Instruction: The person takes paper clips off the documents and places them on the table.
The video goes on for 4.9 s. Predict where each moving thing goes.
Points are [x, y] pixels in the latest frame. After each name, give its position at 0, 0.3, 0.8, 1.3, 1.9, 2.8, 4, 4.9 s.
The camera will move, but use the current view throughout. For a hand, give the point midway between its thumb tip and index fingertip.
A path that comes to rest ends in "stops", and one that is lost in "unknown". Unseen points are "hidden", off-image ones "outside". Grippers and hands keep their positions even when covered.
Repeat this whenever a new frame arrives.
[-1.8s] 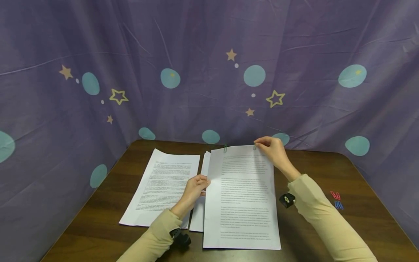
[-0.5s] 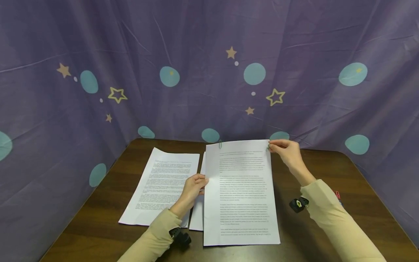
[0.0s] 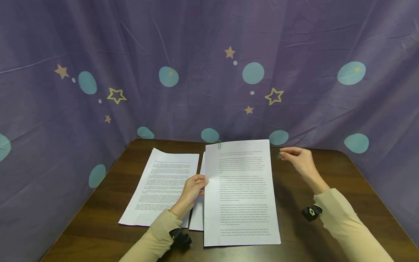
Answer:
green paper clip: [279, 156] [289, 163] [302, 171] [317, 178] [328, 192] [341, 207] [337, 209] [337, 209]
right hand: [276, 151] [286, 158] [301, 167] [313, 174] [328, 188] [339, 206] [337, 205] [291, 169]

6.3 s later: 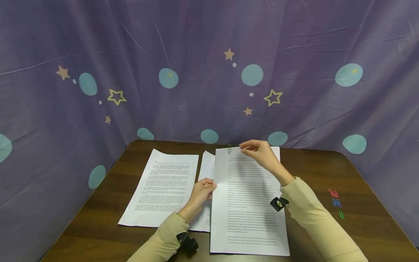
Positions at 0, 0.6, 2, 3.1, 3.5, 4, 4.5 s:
green paper clip: [230, 149] [231, 149] [236, 146] [259, 156] [270, 162] [283, 172] [298, 184]
right hand: [236, 149] [228, 146] [233, 143] [256, 153] [266, 157] [279, 167] [294, 178]

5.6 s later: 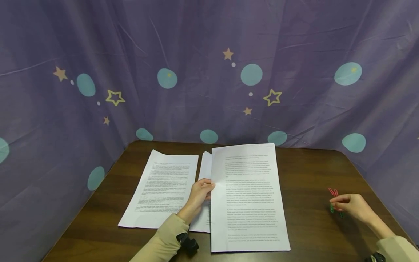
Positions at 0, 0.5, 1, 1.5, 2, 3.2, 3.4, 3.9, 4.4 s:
stack of printed pages: [247, 196] [247, 196] [247, 197] [251, 196] [254, 195] [278, 193] [283, 193] [290, 193] [293, 194]
left hand: [210, 185] [210, 185] [210, 185] [213, 184] [217, 183] [240, 180] [244, 179] [252, 180] [253, 181]
right hand: [328, 204] [332, 208] [331, 209] [321, 201] [299, 193] [307, 194] [312, 194] [318, 194] [321, 195]

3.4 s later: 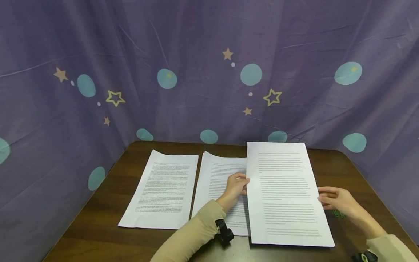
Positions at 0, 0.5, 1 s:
stack of printed pages: [283, 192] [291, 192] [294, 193]
left hand: [245, 179] [252, 180] [253, 181]
right hand: [312, 194] [319, 194] [322, 195]

